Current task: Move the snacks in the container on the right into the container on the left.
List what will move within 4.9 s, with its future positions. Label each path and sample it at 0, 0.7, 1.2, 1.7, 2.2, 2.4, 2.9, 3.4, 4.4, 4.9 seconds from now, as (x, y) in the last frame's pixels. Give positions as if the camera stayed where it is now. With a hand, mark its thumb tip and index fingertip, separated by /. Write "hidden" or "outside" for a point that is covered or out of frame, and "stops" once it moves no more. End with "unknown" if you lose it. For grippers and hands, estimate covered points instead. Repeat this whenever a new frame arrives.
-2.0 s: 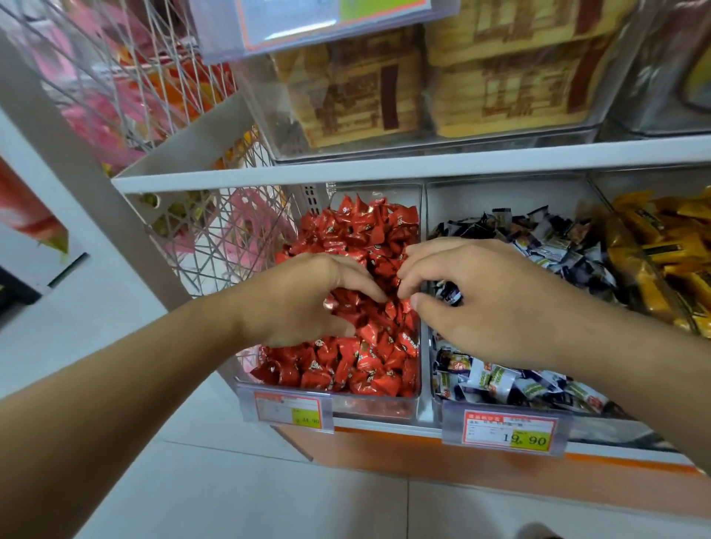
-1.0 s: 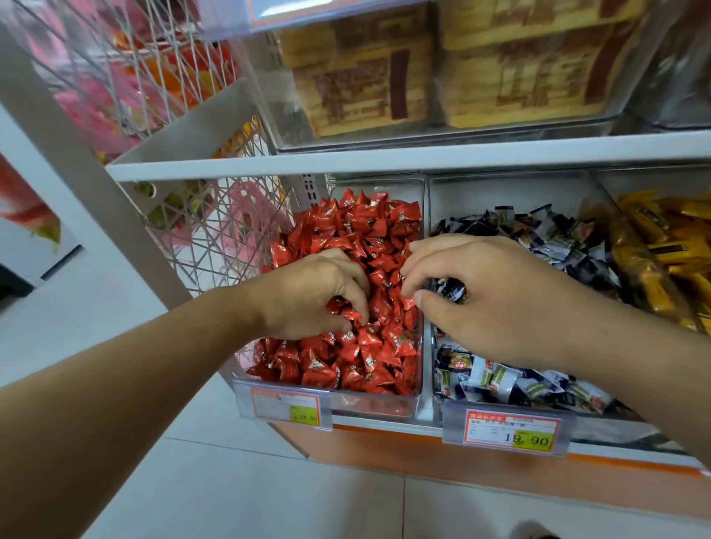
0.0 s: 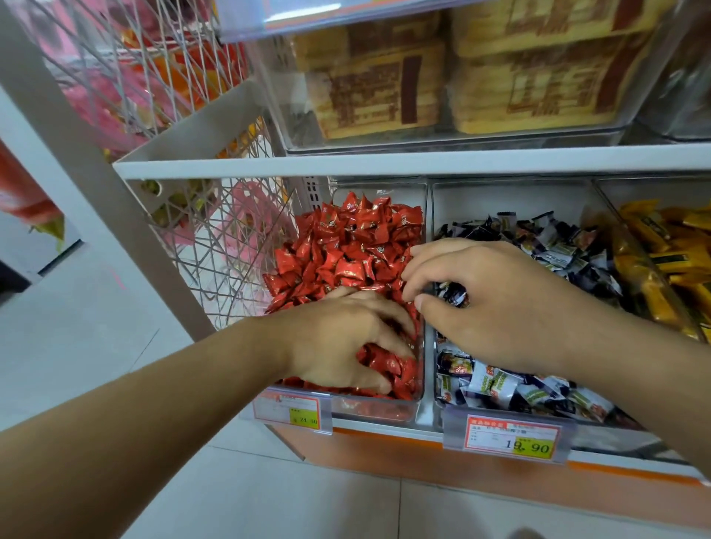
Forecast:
red wrapped candies: (375, 356) (335, 322) (336, 305) (381, 345) (350, 330) (348, 322) (343, 298) (360, 318) (368, 320) (365, 296)
left hand: (394, 385)/(418, 356) (339, 342)/(352, 342) (339, 321)/(355, 324) (392, 372)/(418, 324) (351, 347)/(374, 333) (329, 326)/(367, 321) (332, 313)/(361, 303) (385, 344)/(419, 277) (367, 338)/(395, 309) (371, 314)/(399, 275)
right hand: (420, 296)/(411, 310) (420, 294)/(425, 316) (428, 290)/(431, 317) (425, 288)/(425, 315) (427, 287)/(433, 313) (428, 288)/(434, 314) (428, 288)/(431, 315) stops

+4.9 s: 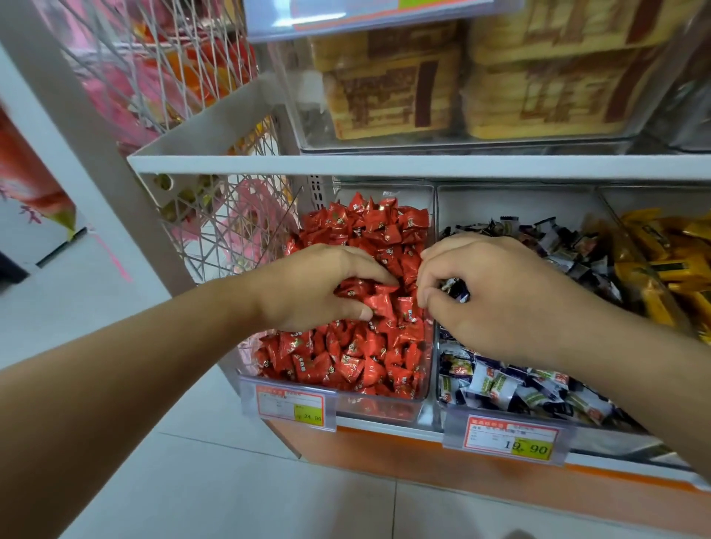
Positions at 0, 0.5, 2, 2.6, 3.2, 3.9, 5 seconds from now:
red wrapped candies: (369, 296) (372, 302) (357, 323) (359, 332) (358, 304) (353, 313) (353, 284)
left hand: (374, 314)/(403, 276) (366, 327)/(396, 284) (346, 348)/(406, 304) (352, 366)/(387, 322) (357, 328)/(381, 299) (359, 343)/(369, 325) (368, 319)/(367, 249)

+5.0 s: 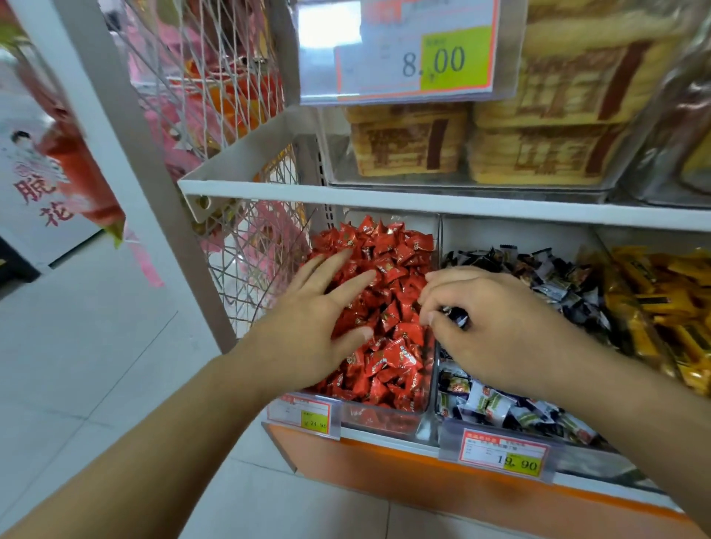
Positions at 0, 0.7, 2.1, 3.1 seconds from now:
red wrapped candies: (375, 311) (375, 311) (333, 293) (385, 306)
left hand: (374, 333)/(376, 268) (403, 355)/(416, 287) (408, 341)/(393, 293) (392, 323)/(391, 287)
right hand: (429, 310)/(429, 334) (427, 312)/(427, 334) (423, 317)/(418, 340) (431, 312)/(409, 311)

